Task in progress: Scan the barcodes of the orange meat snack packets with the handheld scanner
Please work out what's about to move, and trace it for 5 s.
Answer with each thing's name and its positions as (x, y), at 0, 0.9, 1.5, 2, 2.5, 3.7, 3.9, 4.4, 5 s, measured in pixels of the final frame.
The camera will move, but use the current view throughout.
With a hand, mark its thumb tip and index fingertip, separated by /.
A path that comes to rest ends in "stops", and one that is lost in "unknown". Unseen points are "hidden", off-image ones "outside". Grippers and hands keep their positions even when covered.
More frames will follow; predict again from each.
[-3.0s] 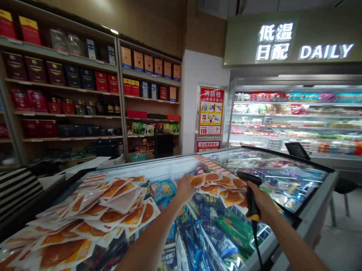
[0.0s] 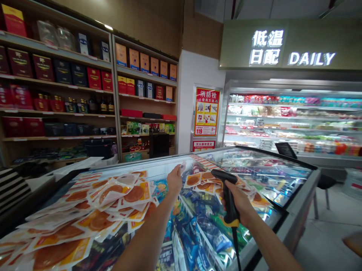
black and yellow barcode scanner: (228, 195) (221, 202) (219, 208) (217, 207) (217, 211) (237, 200) (232, 201) (223, 208) (217, 213)
orange meat snack packet: (182, 169) (190, 184) (190, 184) (190, 184) (190, 184) hidden hidden hidden hidden
orange meat snack packet: hidden hidden (137, 196) (159, 183) (178, 176) (187, 180) stops
orange meat snack packet: hidden hidden hidden hidden (139, 194) (139, 194) (139, 194) (142, 194) (158, 192)
left hand: (179, 169)/(181, 166) (162, 192)/(159, 179) (150, 199)/(151, 198) (154, 168)/(157, 171) (169, 164)/(170, 165) (194, 188)/(197, 181) (189, 188)/(192, 180) (155, 201)/(150, 192) (154, 191)/(155, 188)
right hand: (225, 182)/(224, 191) (218, 188)/(217, 196) (216, 194)/(215, 202) (214, 191)/(212, 200) (214, 194)/(211, 203) (233, 186)/(232, 196) (228, 188)/(228, 197) (218, 194)/(218, 202) (214, 196)/(210, 204)

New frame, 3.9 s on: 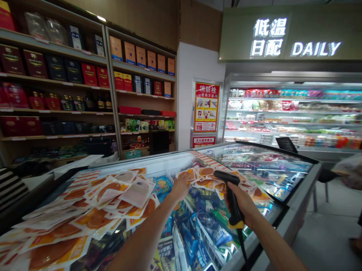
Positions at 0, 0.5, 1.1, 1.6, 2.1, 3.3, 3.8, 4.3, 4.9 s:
black and yellow barcode scanner: (232, 196) (222, 204) (216, 209) (211, 204) (212, 201) (250, 197) (224, 202) (214, 208) (215, 208)
orange meat snack packet: (139, 191) (141, 191) (157, 189) (174, 180) (181, 179) (189, 173) stops
orange meat snack packet: (147, 209) (147, 209) (147, 209) (147, 209) (147, 209) (147, 209) (147, 209) (145, 218) (158, 186)
left hand: (189, 184)/(191, 175) (154, 198)/(149, 189) (153, 187)/(154, 184) (171, 182)/(172, 177) (177, 179)/(178, 176) (193, 176)/(197, 175) (159, 184)/(160, 175) (158, 216)/(154, 207) (159, 174)/(162, 177)
right hand: (227, 184)/(228, 193) (218, 190)/(217, 198) (213, 192)/(210, 200) (211, 186)/(206, 195) (209, 185)/(204, 195) (245, 184)/(246, 191) (219, 187)/(219, 196) (209, 193)/(209, 201) (212, 192)/(210, 203)

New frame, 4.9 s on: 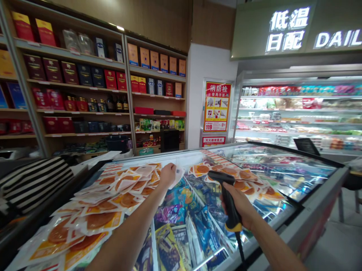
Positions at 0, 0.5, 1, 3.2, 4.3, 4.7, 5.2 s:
black and yellow barcode scanner: (227, 198) (228, 195) (230, 193) (223, 204) (238, 194) (249, 194) (239, 198)
orange meat snack packet: (176, 175) (195, 174) (197, 173) (207, 186) (207, 186) hidden hidden
orange meat snack packet: hidden hidden hidden (158, 184) (195, 166) (210, 183) (207, 184)
left hand: (175, 167)/(177, 171) (188, 164)/(191, 166) (191, 164)/(193, 166) (162, 189)/(164, 190) (192, 165)/(195, 163) (214, 193)/(219, 189) (195, 187)/(195, 178)
right hand: (224, 185)/(223, 194) (226, 181)/(221, 187) (228, 179)/(223, 186) (219, 190)/(220, 198) (233, 181)/(233, 189) (245, 181)/(244, 192) (234, 184)/(235, 192)

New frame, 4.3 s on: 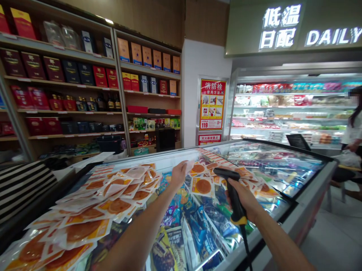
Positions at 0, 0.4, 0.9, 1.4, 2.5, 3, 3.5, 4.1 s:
black and yellow barcode scanner: (233, 193) (244, 194) (235, 198) (217, 204) (211, 197) (213, 203) (238, 195) (200, 197)
orange meat snack packet: (187, 167) (202, 185) stops
orange meat snack packet: hidden hidden hidden (152, 177) (183, 173) (183, 170) (195, 169) (196, 170)
left hand: (186, 165)/(189, 162) (209, 193)/(215, 189) (190, 187)/(190, 178) (160, 180)/(158, 176) (174, 164)/(176, 165) (172, 164)/(173, 165) (195, 179)/(199, 178) (177, 220)/(174, 206)
right hand: (228, 180)/(228, 189) (240, 180)/(240, 191) (229, 184)/(230, 192) (213, 189)/(213, 201) (208, 183)/(208, 195) (211, 185)/(208, 196) (233, 181)/(233, 190) (196, 181)/(197, 189)

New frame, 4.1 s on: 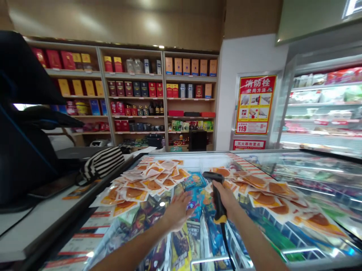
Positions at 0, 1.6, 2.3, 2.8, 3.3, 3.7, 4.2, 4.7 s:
black and yellow barcode scanner: (217, 195) (128, 193) (132, 198) (128, 197) (114, 198) (113, 199) (123, 202) (124, 205)
orange meat snack packet: hidden (170, 181) (187, 180) (203, 171) (213, 182) stops
orange meat snack packet: hidden hidden hidden hidden (166, 177) (166, 177) (179, 178) (178, 178)
left hand: (194, 208)/(193, 197) (131, 182)/(136, 191) (132, 191)/(136, 208) (130, 188)/(134, 199) (117, 187)/(122, 195) (117, 187)/(120, 197) (124, 193)/(127, 208) (124, 197)/(132, 206)
right hand: (214, 180)/(215, 187) (174, 182)/(176, 176) (196, 170)/(195, 171) (212, 166)/(213, 164) (214, 180)/(213, 183) (168, 190)/(167, 187) (194, 171)/(193, 174) (190, 172)/(189, 177)

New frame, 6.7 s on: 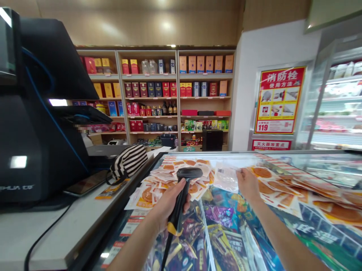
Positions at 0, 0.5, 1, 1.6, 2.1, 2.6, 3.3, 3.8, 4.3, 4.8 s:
black and yellow barcode scanner: (182, 195) (183, 198) (186, 201) (180, 195) (175, 191) (173, 188) (181, 196) (182, 198) (176, 195) (174, 193)
orange meat snack packet: (226, 178) (227, 179) (229, 179) (265, 164) (258, 173) (258, 173) (258, 173) (258, 173) hidden hidden
orange meat snack packet: hidden hidden hidden hidden hidden (200, 172) (224, 173) (221, 174) (259, 172) (254, 171)
left hand: (185, 181)/(189, 190) (186, 183)/(193, 192) (189, 185)/(193, 199) (183, 180)/(184, 191) (177, 176)/(182, 186) (175, 173)/(182, 181) (184, 179)/(187, 192) (183, 178)/(192, 190) (179, 179)/(183, 190) (176, 176)/(182, 184)
right hand: (237, 173)/(237, 177) (239, 173)/(238, 177) (241, 174)/(240, 176) (269, 169)/(264, 163) (251, 176)/(247, 172) (204, 172)/(212, 176) (237, 178)/(235, 179) (233, 178)/(232, 179) (265, 181)/(262, 179) (210, 178)/(210, 174)

